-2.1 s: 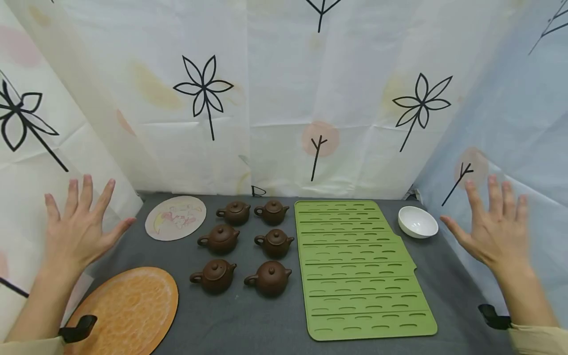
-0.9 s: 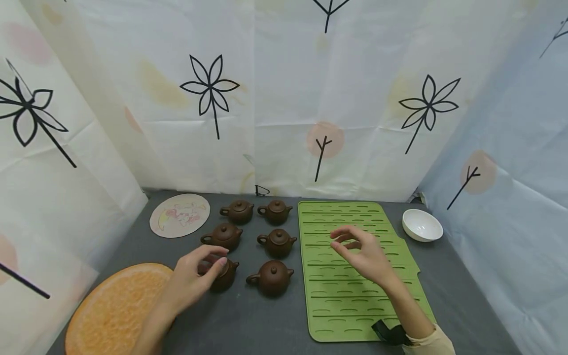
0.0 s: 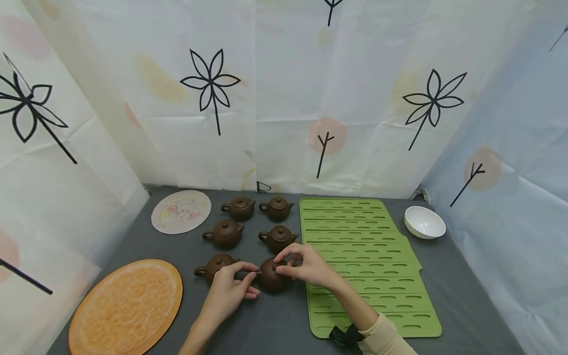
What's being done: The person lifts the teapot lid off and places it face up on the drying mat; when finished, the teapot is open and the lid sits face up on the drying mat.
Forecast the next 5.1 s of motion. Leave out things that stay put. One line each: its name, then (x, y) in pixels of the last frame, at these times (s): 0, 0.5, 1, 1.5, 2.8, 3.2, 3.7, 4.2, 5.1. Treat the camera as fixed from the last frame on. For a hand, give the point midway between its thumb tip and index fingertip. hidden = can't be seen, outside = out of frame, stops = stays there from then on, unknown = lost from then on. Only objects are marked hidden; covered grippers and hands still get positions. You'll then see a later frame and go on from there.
brown clay teapot lid: (274, 267) (277, 266) (290, 256) (330, 240) (392, 241) (398, 248) stops
left hand: (256, 274) (257, 275) (257, 275) (257, 275) (257, 274) (257, 274) (258, 272) (254, 252) (262, 233)
right hand: (274, 268) (272, 269) (294, 256) (336, 240) (390, 239) (400, 248) (397, 248) (404, 245) (325, 228)

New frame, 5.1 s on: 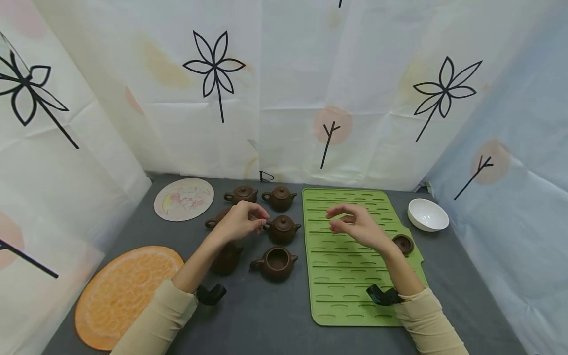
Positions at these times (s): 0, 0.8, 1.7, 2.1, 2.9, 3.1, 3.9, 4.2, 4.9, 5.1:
brown clay teapot lid: (282, 224) (283, 223) (296, 218) (323, 215) (379, 211) (390, 212) (397, 221) (393, 223) stops
right hand: (328, 220) (281, 222) (297, 216) (325, 214) (379, 205) (387, 209) (394, 219) (391, 222) (394, 223) (397, 223)

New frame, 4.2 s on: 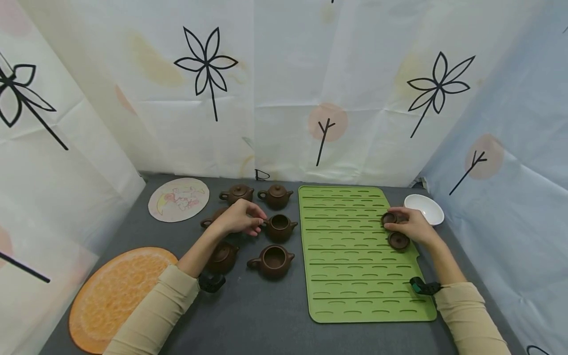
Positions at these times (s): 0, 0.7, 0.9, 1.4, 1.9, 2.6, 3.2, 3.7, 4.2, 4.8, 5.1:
brown clay teapot lid: (277, 190) (277, 190) (277, 190) (277, 190) (277, 190) (277, 190) (277, 190) (279, 185) (301, 175) (347, 181) (368, 191)
left hand: (263, 222) (262, 222) (263, 221) (261, 214) (262, 198) (263, 190) stops
right hand: (387, 218) (390, 219) (393, 219) (379, 207) (333, 192) (282, 187) (274, 188) (278, 182) (303, 174) (348, 176) (367, 185)

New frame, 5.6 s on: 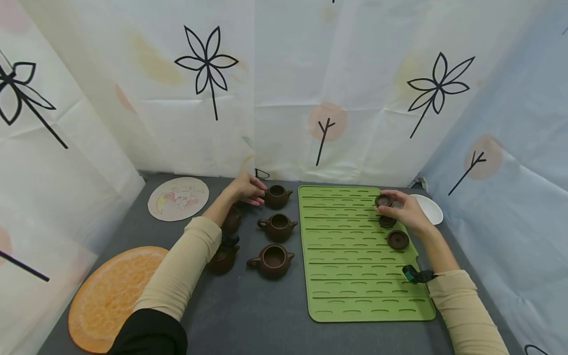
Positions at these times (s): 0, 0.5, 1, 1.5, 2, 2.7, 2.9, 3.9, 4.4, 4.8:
brown clay teapot lid: (383, 202) (372, 216) (368, 220) stops
left hand: (264, 192) (264, 192) (263, 192) (259, 188) (239, 182) (220, 190) stops
right hand: (379, 200) (368, 215) (364, 220) (367, 218) (359, 205) (297, 186) (284, 184) (237, 188) stops

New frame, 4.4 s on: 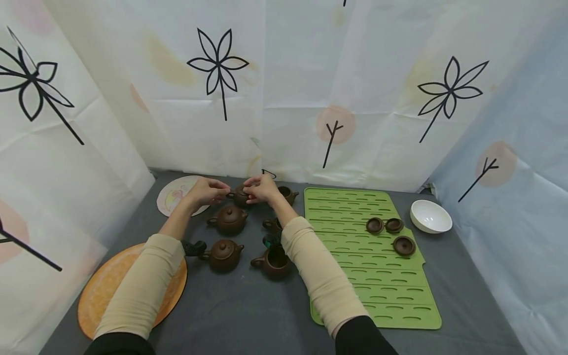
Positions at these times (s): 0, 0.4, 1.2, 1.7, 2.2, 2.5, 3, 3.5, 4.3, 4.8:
brown clay teapot lid: (243, 189) (245, 188) (272, 173) (319, 180) (357, 203) (373, 212) (377, 229) (379, 242) stops
left hand: (227, 190) (228, 190) (228, 190) (228, 190) (228, 190) (227, 190) (225, 190) (217, 198) (212, 218) (211, 218)
right hand: (241, 187) (243, 184) (272, 170) (319, 177) (355, 196) (367, 211) (380, 229) (378, 241) (381, 236) (330, 216)

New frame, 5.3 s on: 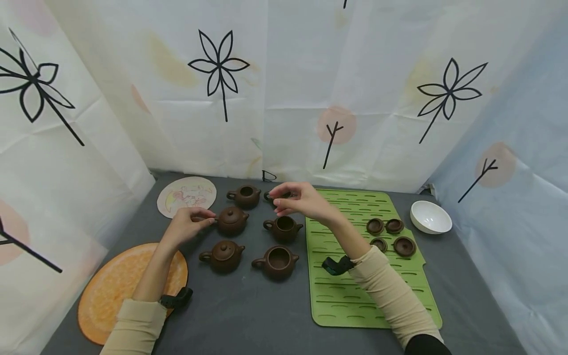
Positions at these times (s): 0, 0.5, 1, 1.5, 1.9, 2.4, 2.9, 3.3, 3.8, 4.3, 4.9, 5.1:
brown clay teapot lid: (232, 214) (232, 214) (229, 215) (228, 216) (229, 214) (240, 201) (283, 190) (314, 193) (348, 200) (367, 212) (364, 237) (360, 241)
right hand: (271, 200) (233, 203) (222, 214) (224, 215) (225, 212) (238, 199) (283, 188) (317, 191) (348, 194) (368, 212) (367, 236) (362, 240)

